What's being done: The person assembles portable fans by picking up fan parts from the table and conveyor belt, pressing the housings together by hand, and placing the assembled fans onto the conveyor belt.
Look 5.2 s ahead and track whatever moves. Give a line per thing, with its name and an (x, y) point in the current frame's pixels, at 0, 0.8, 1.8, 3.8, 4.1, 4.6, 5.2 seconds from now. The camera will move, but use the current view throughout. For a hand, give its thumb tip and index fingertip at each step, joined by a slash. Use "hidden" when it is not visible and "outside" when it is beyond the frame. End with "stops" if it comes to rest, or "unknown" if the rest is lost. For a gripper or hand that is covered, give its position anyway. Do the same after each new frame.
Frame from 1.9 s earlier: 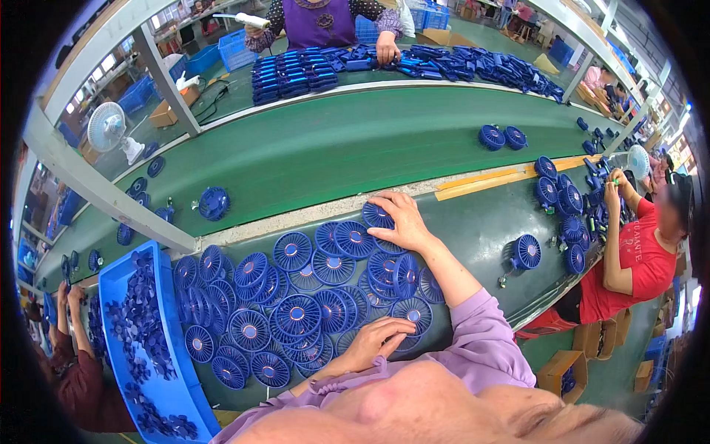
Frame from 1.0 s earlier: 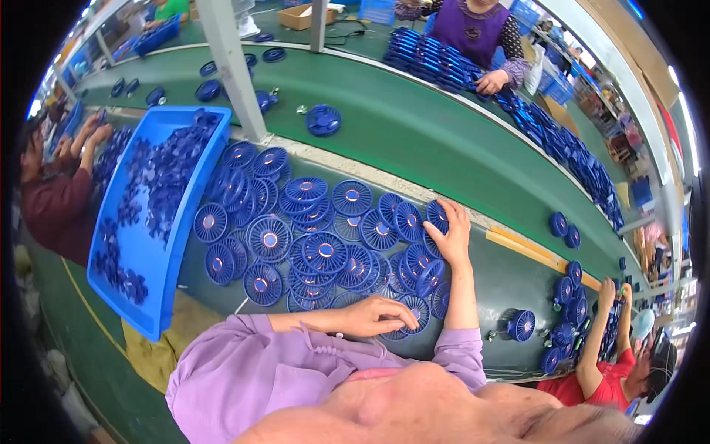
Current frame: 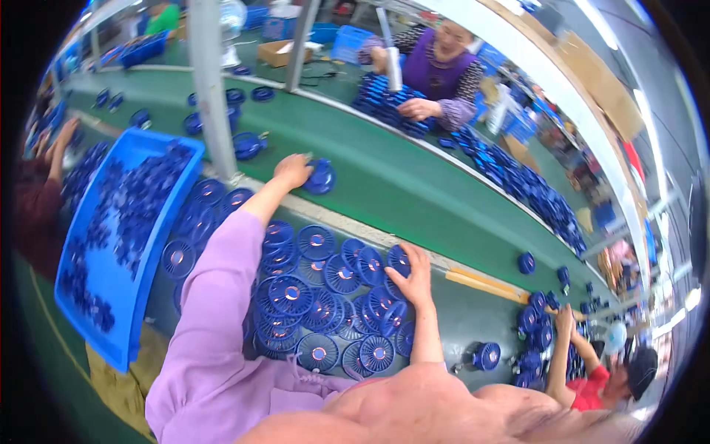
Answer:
blue fan housing with blades: (318, 176) (336, 247) hidden (472, 234) stops
round blue fan grille: (399, 262) (339, 244) hidden hidden hidden hidden hidden
blue fan housing with blades: (248, 145) (248, 145) (281, 157) (330, 210) (410, 210) (447, 232) (447, 232)
round blue fan grille: (371, 265) (371, 265) (371, 265) (362, 196) hidden hidden hidden
blue fan housing with blades: hidden hidden hidden (253, 144) (253, 144) (275, 148) (304, 156)
round blue fan grille: hidden hidden hidden (288, 151) (288, 151) (303, 151) (326, 156)
left hand: (316, 166)/(308, 163) (319, 212)/(346, 212) (273, 155)/(269, 141) (344, 205)/(340, 177) (311, 167)/(303, 147) (263, 143)/(259, 140) (292, 139)/(304, 144)
right hand: (390, 271)/(406, 247) (322, 270)/(329, 220) (394, 226)/(409, 204) (359, 207)/(360, 181) (404, 210)/(424, 196) (297, 174)/(307, 145) (336, 153)/(337, 149)

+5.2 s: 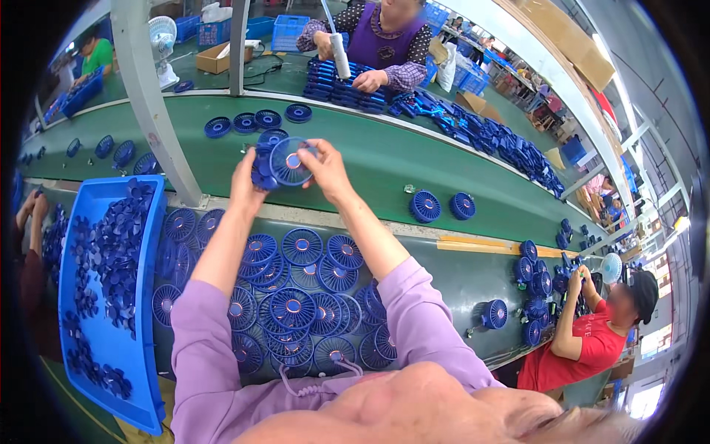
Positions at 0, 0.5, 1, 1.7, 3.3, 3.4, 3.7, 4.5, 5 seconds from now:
blue fan housing with blades: (267, 164) (270, 194) (324, 183) (450, 199) stops
round blue fan grille: (292, 162) (286, 199) hidden hidden hidden hidden hidden hidden hidden
stack of blue fan grilles: (297, 112) (297, 112) (297, 112) (327, 122) (335, 143) (334, 144) (385, 187) (443, 276) (442, 279)
blue fan housing with blades: hidden hidden hidden (182, 162) hidden hidden (219, 169) (363, 242) (368, 263)
round blue fan grille: hidden hidden hidden hidden hidden hidden (397, 267) (418, 263) (433, 260)
left hand: (249, 148)/(263, 149) (250, 180)/(255, 165) (291, 197)/(273, 169) (295, 242)/(296, 226) (214, 157)/(224, 147) (210, 160)/(216, 154) (214, 149)/(214, 145) (336, 240)/(346, 230) (328, 240)/(354, 237)
right hand: (299, 151)/(299, 146) (269, 214)/(274, 167) (317, 181)/(326, 163) (315, 125)/(330, 115) (330, 158)/(343, 128) (332, 159)/(345, 128) (374, 205)/(379, 174) (432, 279)/(438, 265) (428, 266)/(427, 251)

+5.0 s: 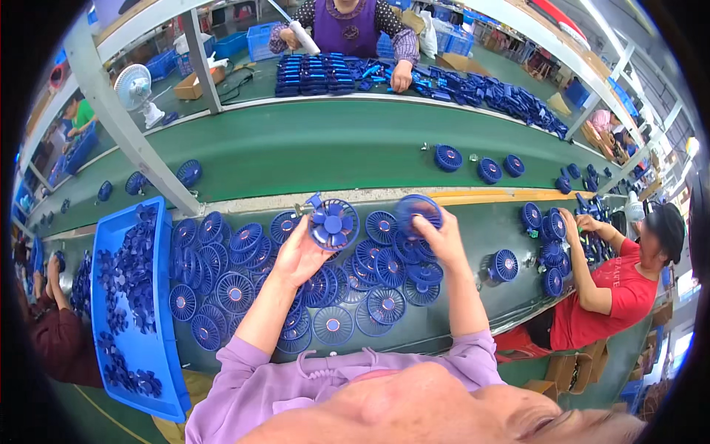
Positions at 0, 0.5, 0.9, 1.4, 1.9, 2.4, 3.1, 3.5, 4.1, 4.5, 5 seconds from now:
blue fan housing with blades: (333, 224) (285, 230) (245, 236) (390, 173) (422, 171) stops
round blue fan grille: (418, 215) (290, 235) (249, 237) hidden hidden hidden hidden hidden hidden hidden hidden
blue fan housing with blades: (189, 173) (189, 173) (189, 173) (189, 173) (224, 172) (312, 178) (300, 194) (304, 174) (403, 153) stops
round blue fan grille: hidden (384, 225) (384, 225) (384, 225) (377, 222) (296, 187) (265, 209) hidden hidden hidden hidden
blue fan housing with blades: hidden hidden hidden hidden (182, 169) (182, 169) (182, 169) (182, 169) (218, 158) (258, 163) (276, 189)
round blue fan grille: hidden hidden (332, 222) (332, 222) (332, 222) (332, 222) hidden hidden (328, 226) (331, 186) (285, 187)
left hand: (303, 213)/(330, 206) (262, 213)/(286, 200) (223, 242)/(229, 219) (246, 178)/(241, 157) (224, 157)/(225, 155) (278, 182)/(294, 173) (255, 198)/(264, 183) (285, 184)/(270, 163) (213, 164)/(202, 164) (245, 157)/(241, 155) (259, 177)/(274, 165)
right hand: (410, 221)/(408, 206) (289, 255)/(278, 209) (249, 260)/(241, 209) (380, 179)/(394, 156) (379, 239)/(378, 207) (306, 202)/(303, 156) (276, 228)/(276, 182) (294, 175)/(282, 174) (333, 246)/(323, 211) (326, 193)/(321, 176) (277, 208)/(278, 168)

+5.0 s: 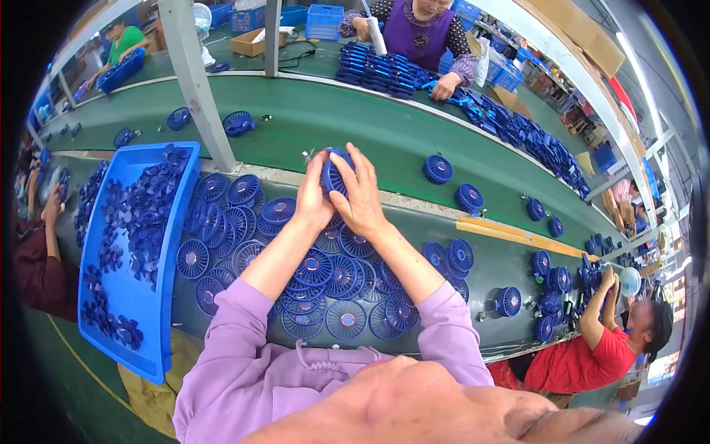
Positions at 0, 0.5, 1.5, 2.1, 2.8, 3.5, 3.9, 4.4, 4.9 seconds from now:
blue fan housing with blades: (334, 174) (350, 182) (381, 162) (480, 183) stops
blue fan housing with blades: (237, 123) (237, 123) (237, 123) (287, 141) (301, 173) (317, 187) (314, 190) (346, 172) (432, 175)
blue fan housing with blades: hidden hidden hidden hidden (223, 126) (223, 126) (223, 126) (223, 126) (251, 124)
left hand: (311, 156)/(328, 149) (313, 167)/(309, 150) (360, 166)/(360, 137) (280, 129)/(281, 120) (278, 153)/(299, 149) (320, 192)/(306, 163) (308, 190)/(299, 164) (332, 169)/(322, 149) (246, 128)/(232, 124)
right hand: (326, 193)/(337, 153) (324, 199)/(334, 153) (378, 148)/(375, 147) (445, 205)/(449, 192) (316, 204)/(328, 155) (334, 192)/(319, 165) (326, 221)/(322, 161) (362, 159)/(363, 147) (350, 246)/(348, 207)

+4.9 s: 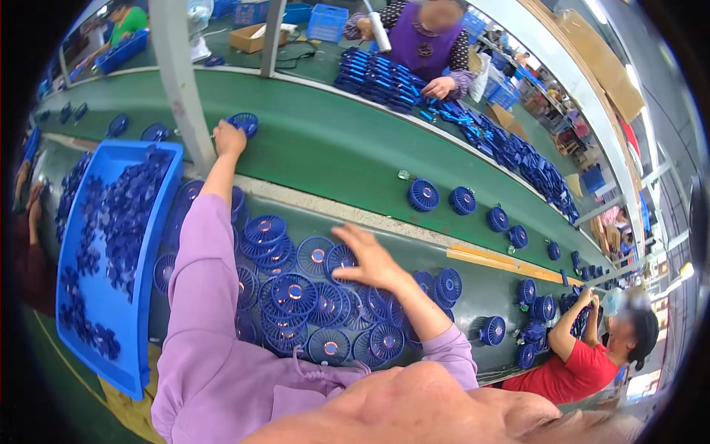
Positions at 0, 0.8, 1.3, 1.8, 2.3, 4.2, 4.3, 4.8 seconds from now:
blue fan housing with blades: (243, 125) (279, 177) (264, 248) (232, 203) (235, 204) (469, 238) stops
round blue fan grille: (342, 263) (351, 258) (340, 215) (296, 203) (284, 203) hidden hidden hidden
blue fan housing with blades: hidden (165, 138) (165, 138) (165, 138) (165, 138) (295, 155) (310, 169) (303, 206)
round blue fan grille: hidden hidden hidden hidden hidden (396, 232) (374, 217) (304, 202)
left hand: (238, 128)/(223, 121) (257, 150)/(279, 147) (290, 185)/(304, 176) (278, 182)/(292, 169) (272, 191)/(274, 167) (278, 136)/(276, 129) (293, 149)/(293, 146) (277, 179)/(306, 175)
right hand: (338, 270)/(339, 228) (345, 252)/(352, 233) (341, 199)/(343, 179) (283, 231)/(300, 172) (283, 220)/(300, 170) (396, 232)/(402, 209) (370, 218)/(376, 190) (297, 226)/(306, 176)

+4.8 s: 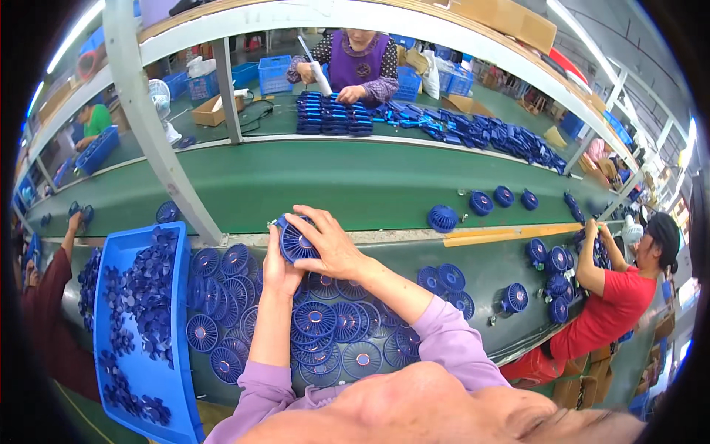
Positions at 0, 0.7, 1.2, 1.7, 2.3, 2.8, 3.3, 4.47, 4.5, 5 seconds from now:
stack of blue fan grilles: (450, 277) (450, 277) (451, 275) (400, 257) (455, 290) hidden hidden hidden hidden hidden
blue fan housing with blades: (294, 239) (325, 214) (431, 204) stops
round blue fan grille: hidden hidden hidden hidden (387, 266) (392, 255) (412, 256) (288, 203) (274, 203) (239, 212)
left hand: (270, 227)/(294, 216) (306, 237)/(304, 225) (353, 291)/(360, 273) (350, 276)/(353, 254) (342, 326)/(343, 300) (339, 318)/(337, 291) (309, 350)/(301, 329) (273, 337)/(268, 323) (273, 336)/(268, 323) (280, 338)/(279, 329)
right hand: (298, 260)/(291, 216) (321, 219)/(328, 196) (432, 282)/(450, 258) (382, 259)/(387, 231) (434, 286)/(446, 260) (405, 260)/(401, 250) (437, 259)/(439, 239) (282, 197)/(278, 187) (268, 193)/(264, 184) (234, 224)/(221, 208)

